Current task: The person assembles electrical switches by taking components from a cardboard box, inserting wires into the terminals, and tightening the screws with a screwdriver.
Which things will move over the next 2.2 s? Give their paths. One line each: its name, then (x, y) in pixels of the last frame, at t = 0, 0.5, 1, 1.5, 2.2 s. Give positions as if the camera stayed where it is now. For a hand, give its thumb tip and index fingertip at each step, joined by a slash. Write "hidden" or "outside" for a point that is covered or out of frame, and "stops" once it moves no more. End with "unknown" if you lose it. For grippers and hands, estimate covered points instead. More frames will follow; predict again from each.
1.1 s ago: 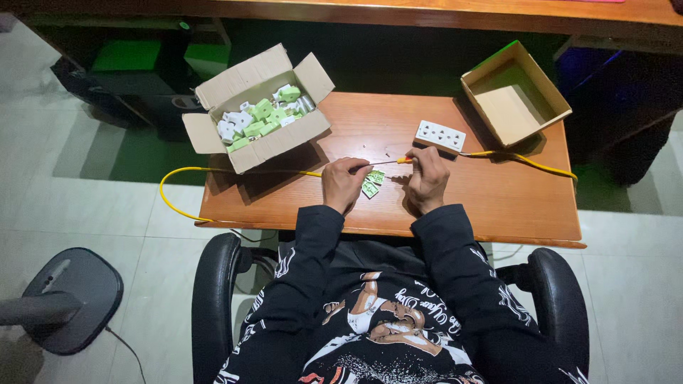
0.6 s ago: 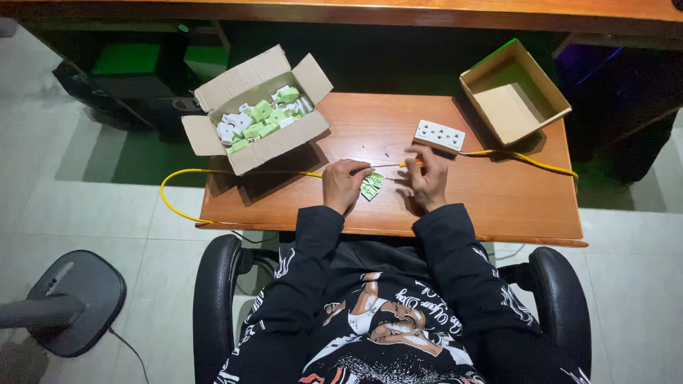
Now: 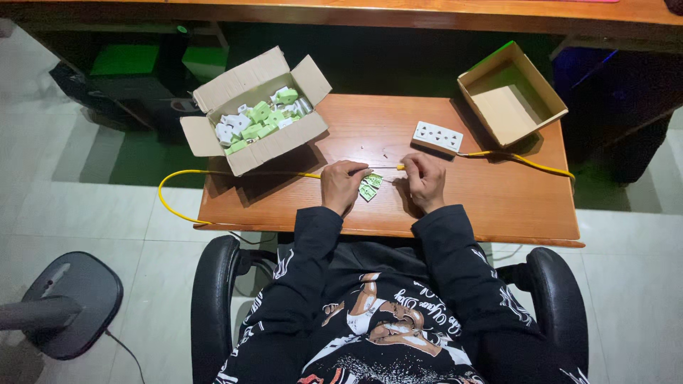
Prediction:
yellow-handled screwdriver: (397, 167) (397, 162) (390, 155) stops
right hand: (404, 159)/(401, 161) (406, 150)/(409, 153) (395, 150)/(386, 139) (394, 145)/(387, 142) (396, 153)/(386, 140)

